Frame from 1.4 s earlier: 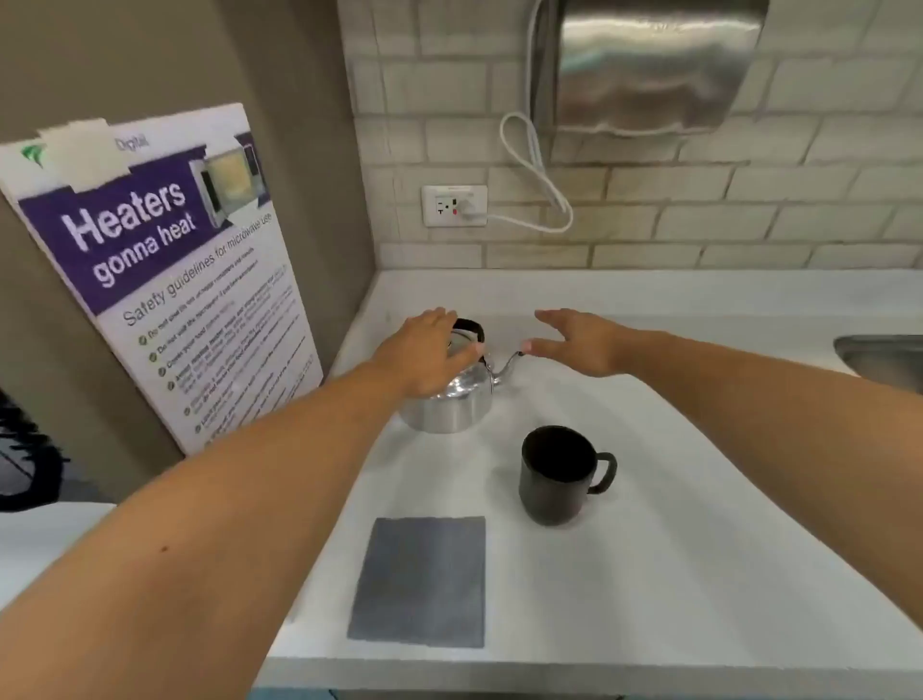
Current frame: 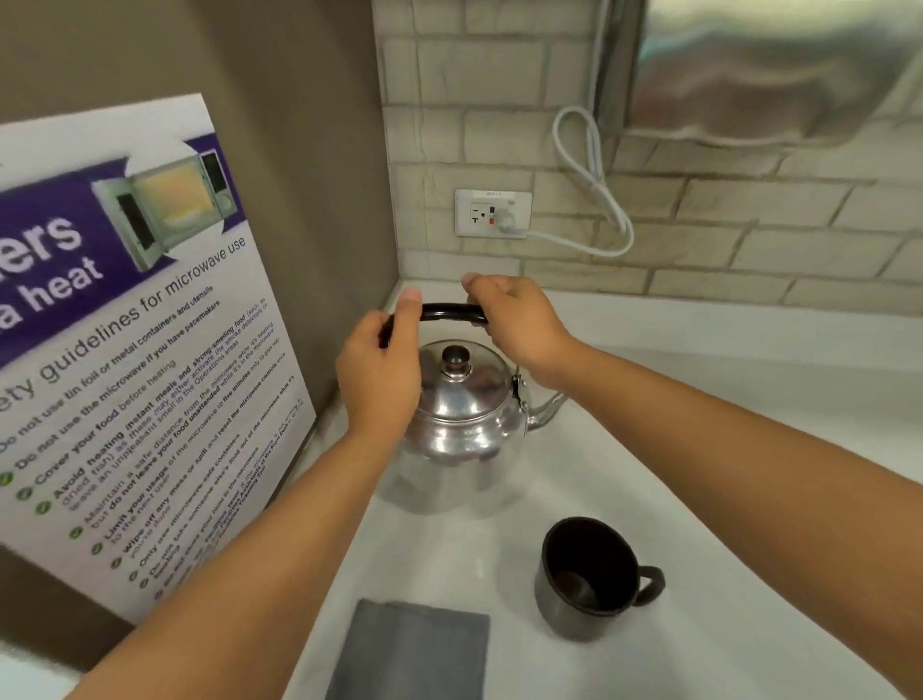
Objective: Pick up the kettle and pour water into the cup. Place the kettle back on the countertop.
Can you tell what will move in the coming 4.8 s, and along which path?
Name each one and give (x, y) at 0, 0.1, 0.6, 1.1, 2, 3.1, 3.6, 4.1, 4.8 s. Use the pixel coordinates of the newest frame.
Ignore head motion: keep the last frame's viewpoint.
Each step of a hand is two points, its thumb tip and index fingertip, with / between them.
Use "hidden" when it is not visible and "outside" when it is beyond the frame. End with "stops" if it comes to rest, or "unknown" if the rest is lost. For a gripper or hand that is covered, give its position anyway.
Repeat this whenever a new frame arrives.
silver kettle with black handle: (460, 416) (457, 422) (403, 536) (418, 563) (443, 534) (448, 536) (453, 547) (477, 449) (460, 421)
left hand: (412, 290)/(412, 346) (402, 288)/(402, 347) (376, 352)/(338, 425) (417, 374)/(386, 441) (527, 348)/(467, 385) (532, 353)/(467, 389) (468, 366)/(422, 412) (429, 293)/(401, 332) (431, 330)/(417, 360)
right hand: (465, 273)/(482, 313) (464, 268)/(473, 315) (663, 467)/(634, 493) (646, 553)/(647, 580) (646, 545)/(660, 582) (652, 551)/(656, 584) (650, 549)/(653, 584) (657, 492)/(657, 537) (487, 343)/(504, 365)

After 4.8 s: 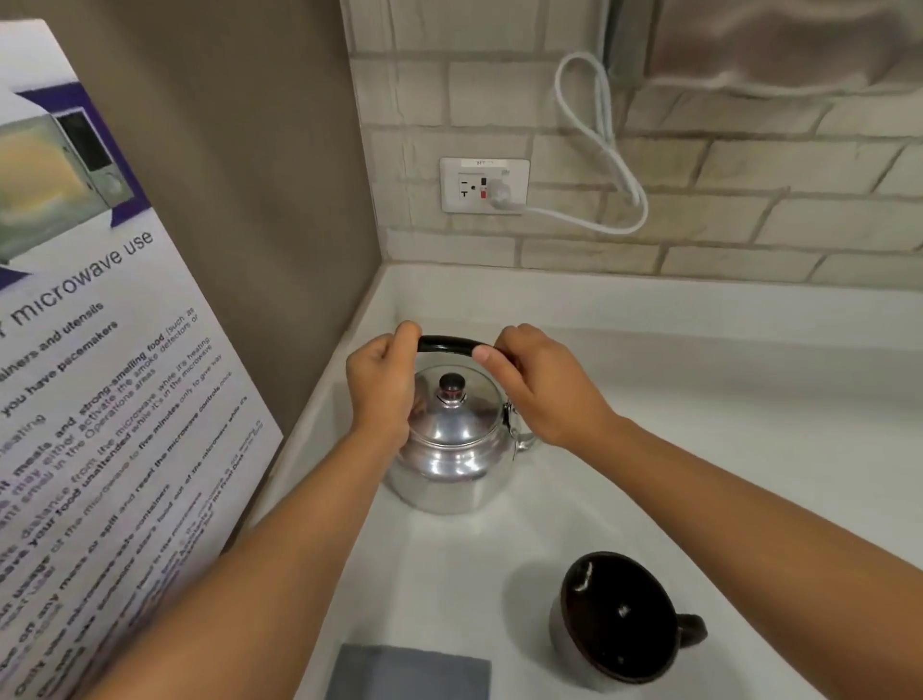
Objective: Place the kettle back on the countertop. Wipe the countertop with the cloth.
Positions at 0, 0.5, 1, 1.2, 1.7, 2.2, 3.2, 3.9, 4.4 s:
gray cloth: (411, 678) (411, 678) (411, 678) (411, 678) (409, 675) (412, 532) outside (743, 584) outside
left hand: (415, 329)/(399, 366) (433, 307)/(398, 357) (422, 302)/(388, 345) (441, 359)/(413, 391) outside/(434, 661) (451, 591)/(431, 526) outside outside/(524, 642) outside/(527, 644)
right hand: (481, 347)/(501, 369) (477, 329)/(497, 373) (490, 320)/(513, 360) (527, 351)/(541, 381) outside/(702, 645) outside/(696, 674) outside (743, 652)/(736, 569) outside

